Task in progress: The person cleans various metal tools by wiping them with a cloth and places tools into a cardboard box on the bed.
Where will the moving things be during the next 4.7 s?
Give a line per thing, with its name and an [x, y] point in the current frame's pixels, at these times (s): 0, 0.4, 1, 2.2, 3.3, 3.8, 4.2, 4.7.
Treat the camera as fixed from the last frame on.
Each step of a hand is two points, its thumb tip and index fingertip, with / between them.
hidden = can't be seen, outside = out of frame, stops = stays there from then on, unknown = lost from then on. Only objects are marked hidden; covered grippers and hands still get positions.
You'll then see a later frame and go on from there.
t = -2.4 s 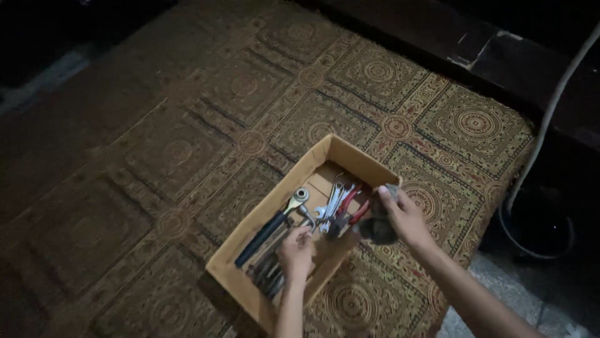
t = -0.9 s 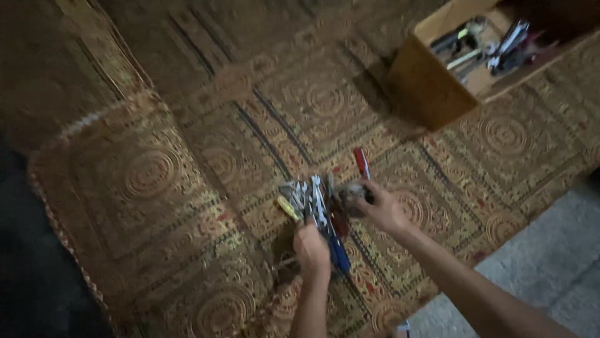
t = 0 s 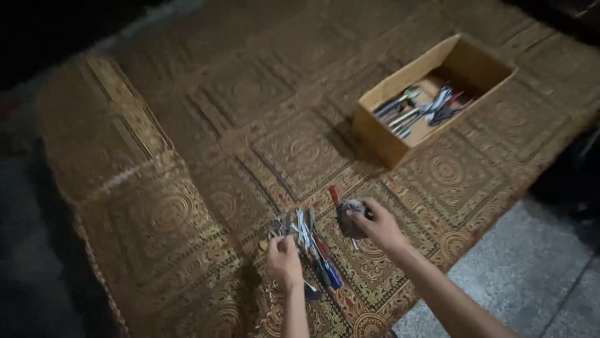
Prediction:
grey cleaning cloth: [352, 218] [424, 244] [571, 282] outside outside outside outside outside
flat silver spanner: [285, 230] [389, 271] outside hidden outside hidden outside outside
left hand: [288, 238]/[285, 238] [376, 295]/[375, 294] outside unknown
right hand: [351, 214]/[354, 204] [469, 232]/[437, 203] outside/[569, 244] unknown

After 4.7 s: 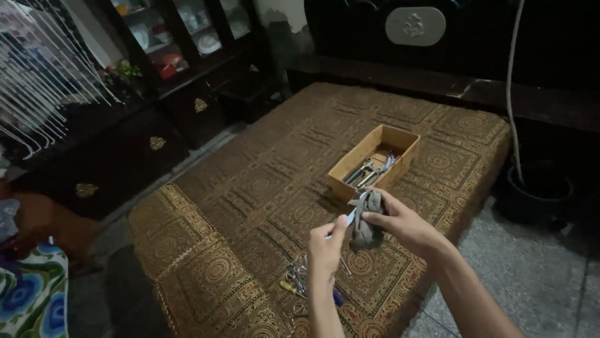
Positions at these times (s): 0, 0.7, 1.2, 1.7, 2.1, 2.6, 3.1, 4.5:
grey cleaning cloth: [367, 223] [377, 214] [394, 206] [376, 202] [386, 200] [363, 212] [383, 207] [376, 207]
flat silver spanner: [350, 217] [357, 217] [372, 225] [360, 211] [368, 217] [363, 206] [377, 205] [372, 197]
left hand: [343, 218]/[347, 227] [353, 216]/[347, 240] [371, 219]/[363, 244] [355, 211]/[355, 234] [364, 218]/[356, 244] [356, 220]/[358, 221] [368, 214]/[367, 233] [344, 218]/[344, 234]
right hand: [366, 211]/[362, 193] [377, 196]/[371, 200] [398, 186]/[389, 196] [381, 190]/[374, 186] [394, 179]/[384, 187] [371, 195]/[360, 193] [388, 190]/[375, 204] [377, 195]/[368, 200]

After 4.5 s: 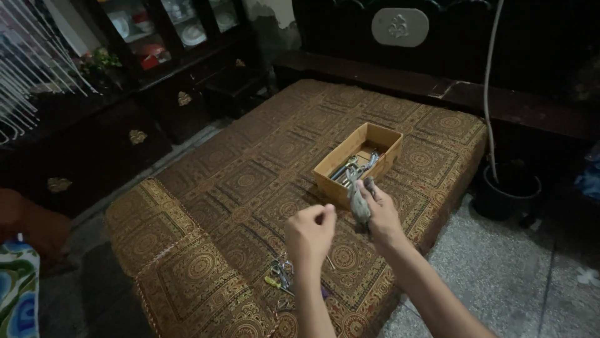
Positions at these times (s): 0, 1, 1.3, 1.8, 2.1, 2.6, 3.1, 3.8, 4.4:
grey cleaning cloth: [360, 200] [328, 219] [347, 206] [364, 204] [356, 203] [355, 214] [370, 200] [393, 199] [372, 199]
flat silver spanner: [356, 190] [320, 220] [337, 217] [323, 211] [326, 212] [323, 208] [338, 202] [363, 198] [351, 196]
left hand: [328, 209]/[328, 226] [310, 206]/[309, 207] [323, 208]/[324, 207] [290, 213]/[293, 211] [295, 215]/[301, 213] [291, 217]/[294, 214] [310, 209]/[313, 205] [333, 205]/[337, 201] [329, 209]/[334, 204]
right hand: [361, 188]/[353, 193] [325, 210]/[327, 212] [346, 185]/[351, 205] [378, 183]/[361, 188] [355, 190]/[348, 199] [359, 194]/[349, 201] [372, 184]/[363, 190] [403, 174]/[392, 187] [376, 173]/[370, 177]

